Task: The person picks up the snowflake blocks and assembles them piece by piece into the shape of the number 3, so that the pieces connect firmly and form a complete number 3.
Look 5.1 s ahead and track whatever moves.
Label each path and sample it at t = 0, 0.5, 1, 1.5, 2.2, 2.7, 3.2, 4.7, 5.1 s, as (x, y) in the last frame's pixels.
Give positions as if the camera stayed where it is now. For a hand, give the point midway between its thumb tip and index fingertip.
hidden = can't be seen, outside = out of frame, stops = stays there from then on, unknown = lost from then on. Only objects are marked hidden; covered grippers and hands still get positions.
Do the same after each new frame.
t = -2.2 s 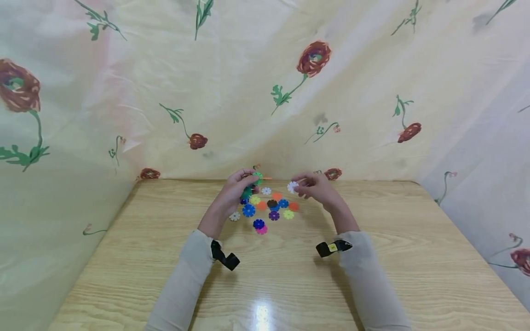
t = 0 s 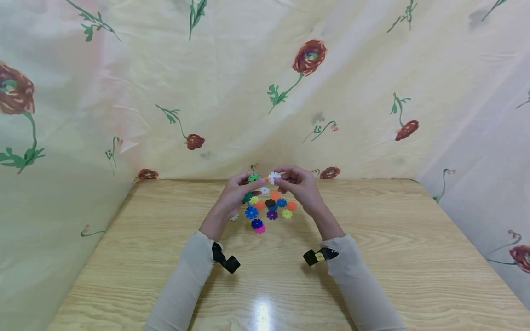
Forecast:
right hand: (283, 176) (284, 177) (284, 178) (284, 177) (283, 179) (282, 177) (285, 173) (280, 178) (285, 188)

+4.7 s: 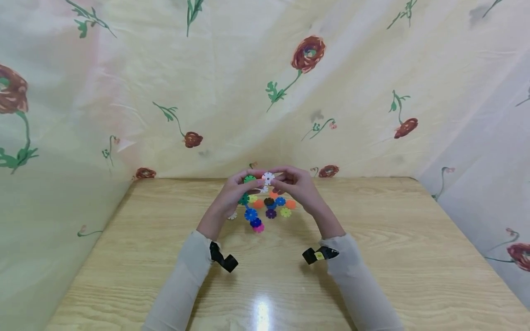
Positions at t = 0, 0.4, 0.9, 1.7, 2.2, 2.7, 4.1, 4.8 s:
orange snowflake block: (291, 204) (291, 204) (291, 204) (291, 203) (288, 190) (279, 179) stops
right hand: (279, 177) (284, 187) (297, 200) (300, 204) (296, 188) (288, 178) stops

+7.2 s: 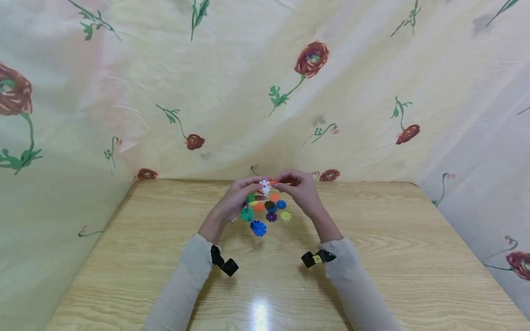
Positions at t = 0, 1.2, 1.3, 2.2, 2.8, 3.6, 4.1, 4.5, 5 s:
yellow snowflake block: (286, 216) (286, 216) (286, 216) (286, 214) (281, 180) (277, 180) (275, 182) (274, 181) (274, 185)
right hand: (283, 182) (291, 199) (295, 209) (295, 216) (291, 178) (288, 179) (285, 179) (284, 179) (284, 183)

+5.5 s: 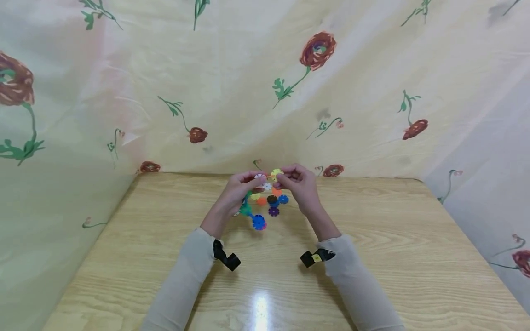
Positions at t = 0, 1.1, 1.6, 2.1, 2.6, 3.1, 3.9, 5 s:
chain of linked blue, green and orange snowflake blocks: (246, 209) (252, 216) (252, 225) (241, 219) (240, 219) (240, 220) (242, 222) (249, 223)
white snowflake block: (259, 178) (264, 186) (259, 194) (248, 188) (247, 187) (247, 188) (249, 190) (254, 192)
yellow snowflake block: (276, 175) (277, 176) (271, 180) (261, 174) (261, 174) (260, 174) (262, 176) (266, 176)
dark blue snowflake block: (259, 219) (259, 219) (259, 219) (259, 219) (260, 221) (262, 221) (281, 182) (278, 176)
right hand: (287, 174) (287, 175) (282, 178) (275, 199) (266, 228) (269, 225) (288, 183) (285, 177)

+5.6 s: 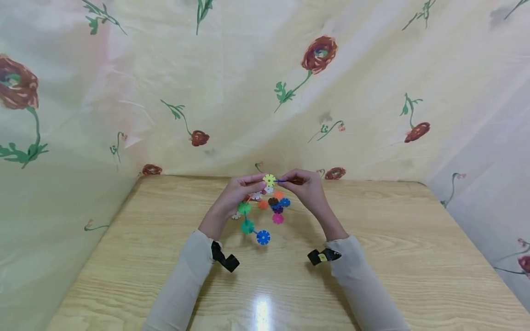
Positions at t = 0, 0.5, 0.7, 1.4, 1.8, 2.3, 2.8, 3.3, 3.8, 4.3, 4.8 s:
yellow snowflake block: (269, 180) (270, 178) (268, 177) (264, 178) (263, 179) (263, 179) (261, 178) stops
dark blue snowflake block: (281, 181) (280, 179) (278, 179) (274, 180) (274, 180) (273, 181) (271, 181) (268, 178) stops
right hand: (289, 181) (287, 180) (286, 179) (281, 181) (281, 181) (281, 182) (283, 183) (284, 208) (283, 220) stops

